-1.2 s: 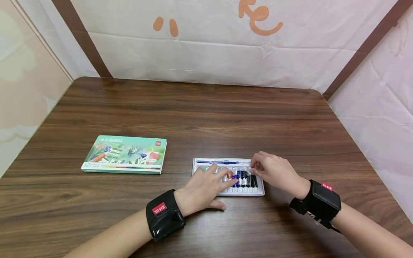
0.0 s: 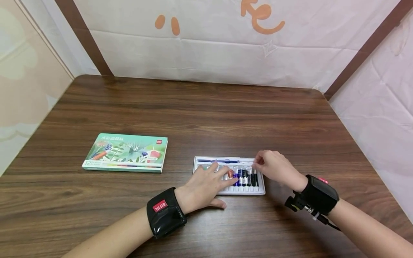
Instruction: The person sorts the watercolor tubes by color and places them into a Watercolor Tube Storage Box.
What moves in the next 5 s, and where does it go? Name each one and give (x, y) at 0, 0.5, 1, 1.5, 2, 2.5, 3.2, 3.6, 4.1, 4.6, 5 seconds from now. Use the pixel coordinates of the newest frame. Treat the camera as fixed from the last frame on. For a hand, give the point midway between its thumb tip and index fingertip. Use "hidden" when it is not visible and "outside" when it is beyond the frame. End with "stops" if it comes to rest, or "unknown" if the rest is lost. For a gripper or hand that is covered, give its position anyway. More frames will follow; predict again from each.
left hand: (224, 193) (224, 193) (224, 194) (224, 194) (224, 194) (224, 194) (215, 194) (215, 193) (205, 188) (195, 182) (190, 172)
right hand: (246, 166) (248, 167) (247, 169) (247, 170) (246, 168) (242, 179) (225, 185) (221, 186) (225, 181) stops

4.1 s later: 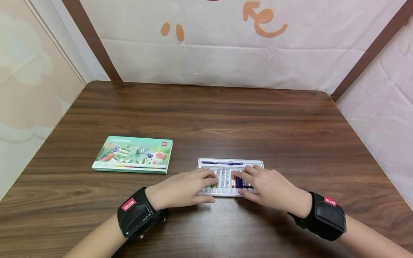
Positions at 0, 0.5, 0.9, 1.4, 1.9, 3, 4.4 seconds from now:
left hand: (208, 189) (198, 183) (194, 173) (197, 168) (198, 168) (207, 188) (110, 156)
right hand: (227, 183) (231, 183) (230, 183) (230, 182) (229, 183) (225, 186) (235, 180)

